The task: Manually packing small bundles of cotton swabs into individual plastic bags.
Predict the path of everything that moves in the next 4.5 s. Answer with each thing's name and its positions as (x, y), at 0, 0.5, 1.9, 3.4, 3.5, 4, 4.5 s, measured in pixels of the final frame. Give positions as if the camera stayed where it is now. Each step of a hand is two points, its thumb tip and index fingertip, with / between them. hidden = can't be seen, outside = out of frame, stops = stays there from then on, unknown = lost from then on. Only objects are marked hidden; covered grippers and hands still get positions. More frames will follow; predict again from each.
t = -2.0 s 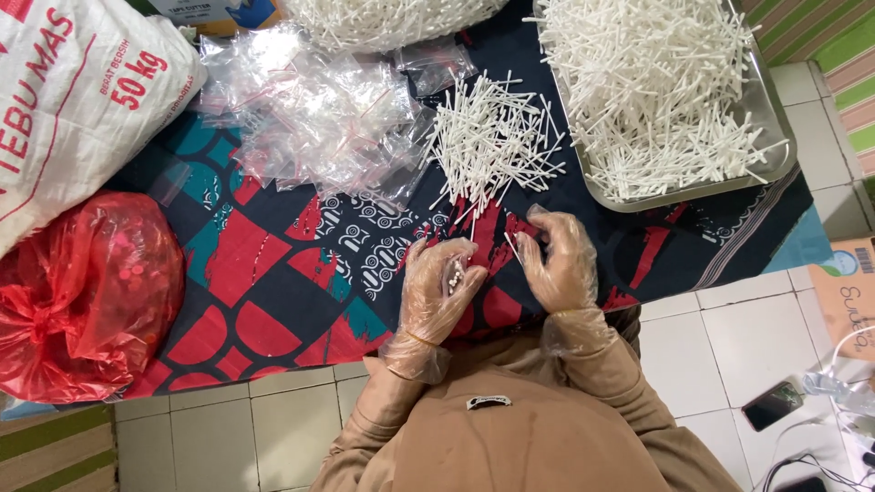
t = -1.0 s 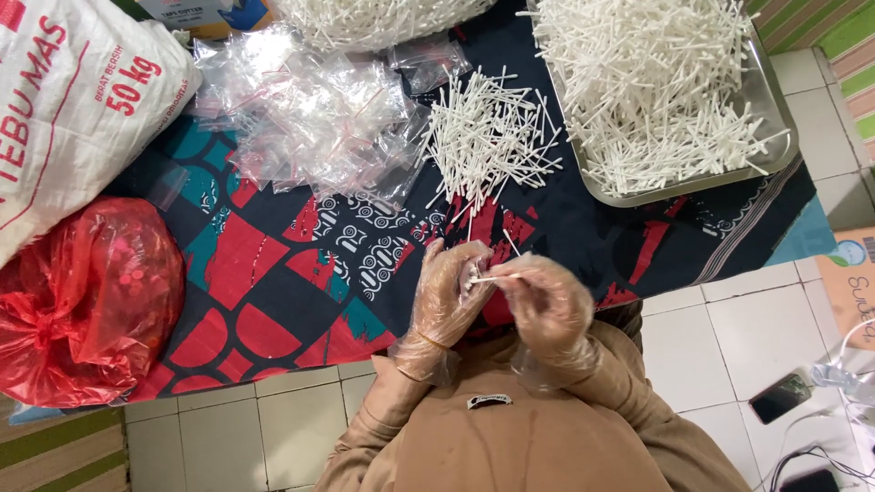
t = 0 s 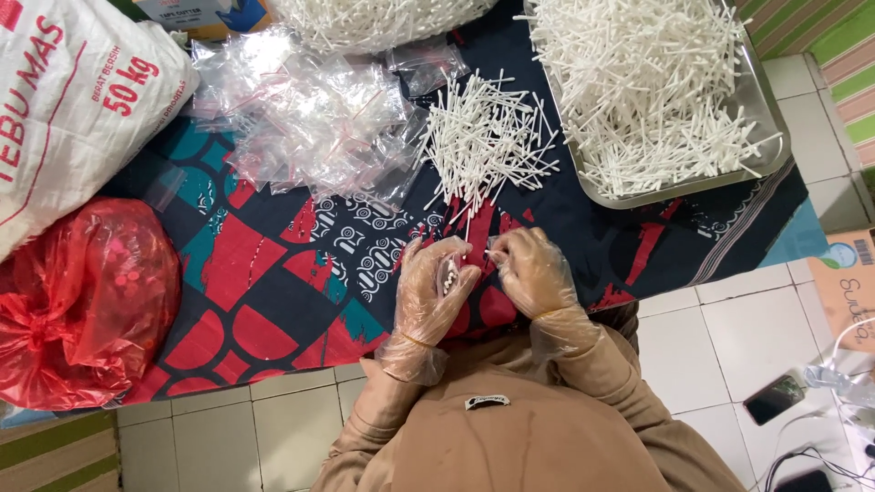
small clear zip bag of cotton swabs: (450, 275) (464, 278) (510, 236) (505, 246) (504, 245) (510, 252) (509, 251)
white cotton swab: (496, 253) (478, 276) hidden hidden hidden hidden hidden
left hand: (482, 270)/(465, 252) (491, 276)/(479, 254) (498, 259)/(497, 256) (498, 256)/(497, 250) (496, 258)/(494, 250) (496, 263)/(504, 250) (494, 256)/(500, 250)
right hand: (493, 256)/(496, 254) (488, 274)/(491, 278) (510, 253)/(513, 251) (509, 247)/(515, 253) (514, 250)/(515, 253) (500, 253)/(504, 238) (504, 255)/(519, 234)

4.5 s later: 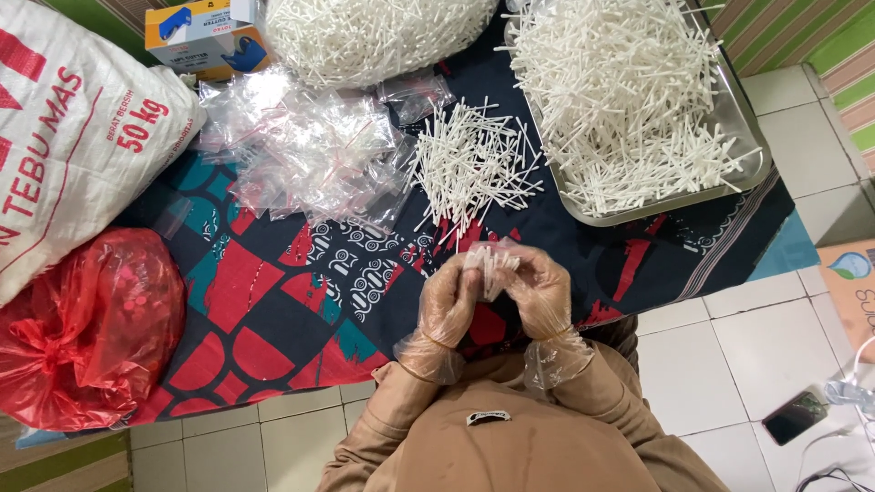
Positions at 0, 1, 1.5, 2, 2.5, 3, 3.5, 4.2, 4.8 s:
small clear zip bag of cotton swabs: (492, 268) (488, 265) (475, 256) (477, 260) (413, 270) (397, 276) (403, 277) (439, 285) (411, 277)
white cotton swab: hidden hidden hidden hidden (453, 249) (453, 249) (469, 255) (434, 265) hidden
left hand: (477, 273)/(484, 266) (501, 289)/(496, 287) (492, 277)/(489, 279) (495, 284)/(489, 288) (417, 266)/(430, 259) (414, 272)/(421, 262) (419, 272)/(427, 260) (455, 284)/(457, 265) (421, 276)/(430, 263)
right hand: (489, 272)/(503, 251) (501, 271)/(502, 267) (493, 277)/(495, 270) (501, 280)/(498, 278) (488, 275)/(482, 269) (458, 262)/(468, 257) (477, 265)/(483, 247) (472, 258)/(487, 253) (447, 245)/(440, 244)

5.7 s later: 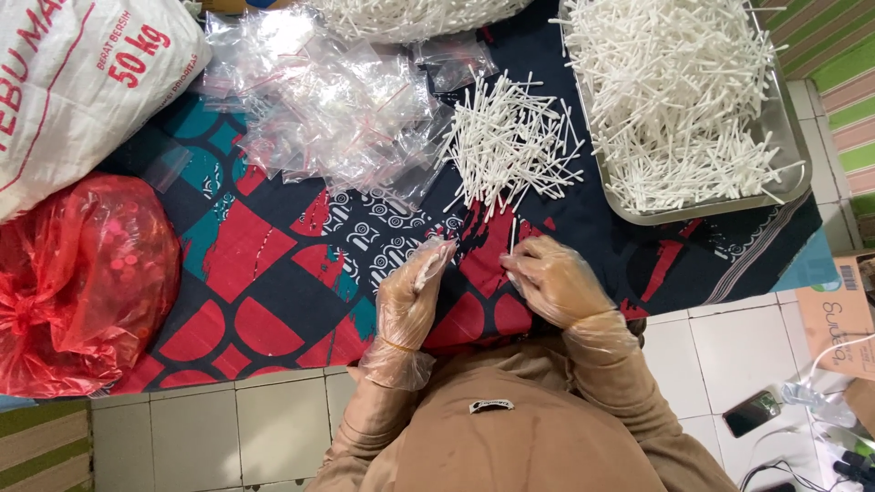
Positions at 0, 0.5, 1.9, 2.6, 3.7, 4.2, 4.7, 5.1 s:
small clear zip bag of cotton swabs: (433, 265) (460, 270) (486, 282) (462, 270) (466, 271) (470, 270) (491, 281) (492, 280)
white cotton swab: (513, 236) (508, 239) (507, 270) hidden hidden hidden hidden hidden
white cotton swab: hidden hidden hidden hidden hidden (532, 220) (529, 268) (512, 272)
left hand: (444, 261)/(452, 249) (470, 270)/(479, 256) (498, 282)/(509, 269) (470, 270)/(480, 257) (477, 272)/(484, 257) (481, 270)/(488, 255) (504, 281)/(513, 269) (505, 279)/(514, 265)
right hand: (511, 276)/(504, 271) (510, 243)/(518, 237) (510, 257)/(509, 261) (499, 245)/(488, 221) (507, 242)/(519, 233) (536, 236)/(535, 214) (541, 256)/(557, 240) (517, 257)/(517, 252)

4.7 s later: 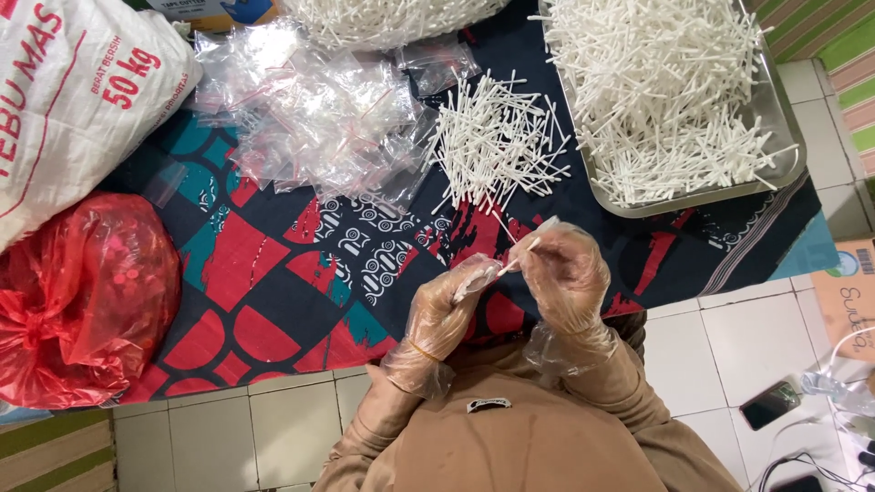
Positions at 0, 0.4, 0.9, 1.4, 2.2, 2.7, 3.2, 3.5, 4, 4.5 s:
small clear zip bag of cotton swabs: (476, 280) (477, 279) (470, 275) (474, 288) (485, 283) (491, 292) (491, 297) (487, 286) (492, 282) (496, 277)
white cotton swab: (510, 265) (492, 269) hidden hidden hidden hidden hidden hidden hidden hidden
left hand: (489, 279)/(498, 267) (489, 277)/(498, 263) (478, 275)/(489, 261) (486, 278)/(485, 277) (479, 286)/(488, 295) (480, 287)/(485, 305) (486, 283)/(492, 289) (482, 272)/(491, 262) (482, 271)/(483, 269) (486, 273)/(486, 275)
right hand: (521, 253)/(536, 235) (496, 254)/(496, 250) (497, 266)/(490, 255) (495, 273)/(489, 270) (507, 272)/(504, 267) (494, 277)/(490, 274) (497, 277)/(491, 278) (502, 274)/(499, 266) (508, 267)/(507, 266) (515, 260)/(512, 266)

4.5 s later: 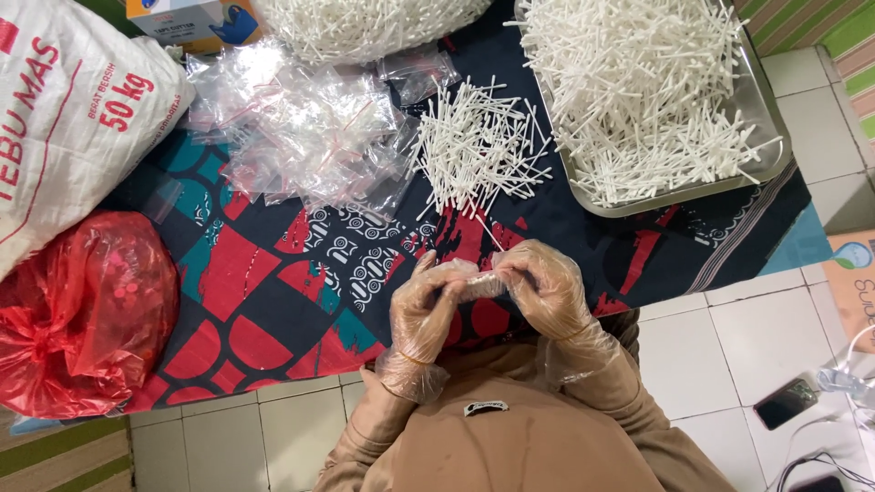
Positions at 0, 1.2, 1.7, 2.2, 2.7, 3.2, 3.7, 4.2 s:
small clear zip bag of cotton swabs: (480, 283) (477, 281) (482, 273) (481, 268) (438, 267) (272, 245) (280, 246) hidden
left hand: (470, 279)/(471, 281) (475, 282)/(493, 281) (478, 280)/(491, 275) (476, 276)/(496, 277) (424, 280)/(419, 289) (252, 258)/(247, 250) (280, 252)/(269, 246) (304, 231)/(294, 221)
right hand: (498, 266)/(496, 272) (483, 284)/(470, 273) (484, 280)/(476, 269) (486, 276)/(480, 267) (449, 245)/(442, 239) (276, 226)/(266, 216) (273, 237)/(279, 235) (400, 176)/(393, 164)

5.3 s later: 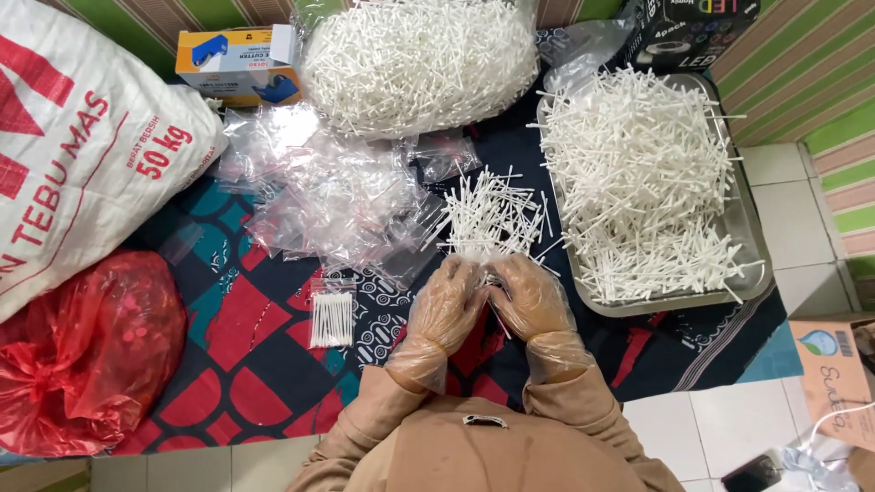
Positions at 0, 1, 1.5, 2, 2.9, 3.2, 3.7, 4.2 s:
small bunch of cotton swabs: (485, 277) (493, 283) (496, 298) (493, 318) (466, 316) (473, 318) (482, 337) (460, 310)
left hand: (491, 293)/(477, 276) (495, 305)/(481, 287) (505, 310)/(500, 298) (492, 311)/(492, 313) (471, 320)/(464, 331) (486, 338)/(476, 341) (484, 351)/(467, 358) (461, 327)/(447, 317)
right hand: (487, 290)/(490, 273) (510, 273)/(506, 263) (523, 286)/(539, 280) (487, 332)/(496, 327) (523, 341)/(525, 337) (529, 338)/(528, 325) (490, 361)/(487, 362) (477, 333)/(471, 317)

